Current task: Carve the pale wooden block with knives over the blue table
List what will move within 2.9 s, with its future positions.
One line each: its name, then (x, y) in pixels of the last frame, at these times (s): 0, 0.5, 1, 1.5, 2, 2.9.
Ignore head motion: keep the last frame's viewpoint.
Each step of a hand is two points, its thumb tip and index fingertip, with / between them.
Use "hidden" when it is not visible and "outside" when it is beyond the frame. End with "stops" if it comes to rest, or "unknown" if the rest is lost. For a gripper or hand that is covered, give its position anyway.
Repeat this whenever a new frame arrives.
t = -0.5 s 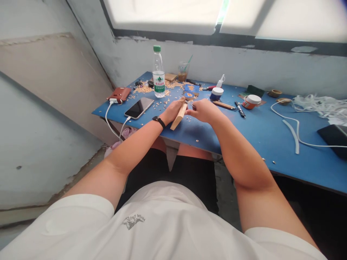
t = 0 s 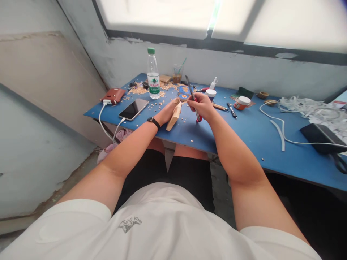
red-handled utility knife: (194, 99) (186, 100) (189, 103) (192, 105) stops
right hand: (182, 101)/(189, 101) (176, 104)/(189, 110) (181, 106)/(191, 108) (183, 108)/(199, 111) (185, 106)/(196, 112) (184, 109)/(196, 112)

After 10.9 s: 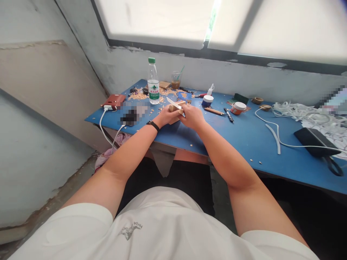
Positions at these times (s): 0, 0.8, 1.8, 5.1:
left hand: (185, 111)/(186, 106) (185, 114)/(185, 106) (181, 111)/(184, 102) (178, 102)/(172, 106)
right hand: (179, 114)/(180, 112) (181, 115)/(181, 115) (178, 112)/(181, 115) (172, 115)/(177, 120)

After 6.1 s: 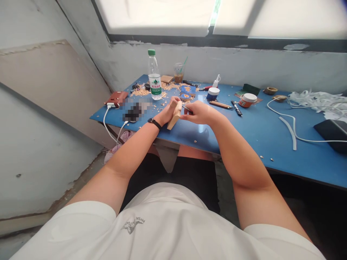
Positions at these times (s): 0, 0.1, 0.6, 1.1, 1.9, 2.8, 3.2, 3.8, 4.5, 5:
red-handled utility knife: (188, 110) (189, 111) (191, 112) (192, 103) (190, 101) (192, 102) (190, 103) (189, 102) (189, 105) (190, 100)
left hand: (172, 97)/(179, 103) (173, 101)/(180, 103) (180, 105)/(182, 106) (182, 105)/(184, 110) (185, 105)/(184, 110) (189, 114)/(187, 112) (188, 114)/(186, 112) (186, 111)/(186, 111) (185, 113)/(186, 111) (183, 102)/(183, 108)
right hand: (178, 117)/(187, 117) (179, 116)/(189, 117) (179, 119)/(191, 118) (175, 109)/(188, 110) (176, 110)/(186, 109) (177, 115)/(184, 114) (178, 115)/(186, 113) (178, 112)/(188, 110) (177, 119)/(180, 113) (173, 107)/(185, 108)

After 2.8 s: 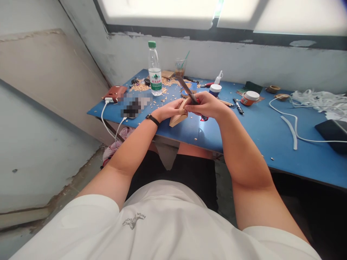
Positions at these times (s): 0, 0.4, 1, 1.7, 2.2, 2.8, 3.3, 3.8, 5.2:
red-handled utility knife: (193, 98) (190, 99) (190, 98) (190, 101) (191, 96) (189, 104) (194, 106) stops
left hand: (189, 111)/(187, 108) (188, 110)/(187, 109) (187, 108)/(187, 108) (186, 109)/(187, 108) (184, 98)/(184, 105) (178, 96)/(180, 98) (184, 101)/(183, 103) (184, 100)/(181, 106) (185, 101)/(180, 108)
right hand: (177, 111)/(184, 110) (178, 112)/(186, 110) (179, 108)/(188, 107) (177, 116)/(180, 110) (173, 103)/(185, 105) (181, 107)/(190, 109) (189, 112)/(198, 110) (185, 113)/(196, 112) (186, 114)/(193, 114)

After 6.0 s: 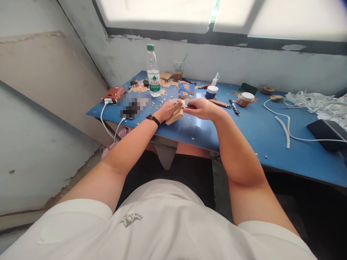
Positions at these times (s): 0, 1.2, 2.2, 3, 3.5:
red-handled utility knife: (190, 106) (188, 103) (187, 100) (189, 99) (190, 99)
left hand: (183, 101)/(176, 113) (183, 110)/(184, 107) (181, 108)/(181, 106) (184, 108)/(181, 106) (185, 105)/(178, 106)
right hand: (181, 111)/(192, 111) (171, 112)/(182, 112) (172, 110)/(184, 108) (172, 109)/(183, 108) (176, 111)/(187, 107)

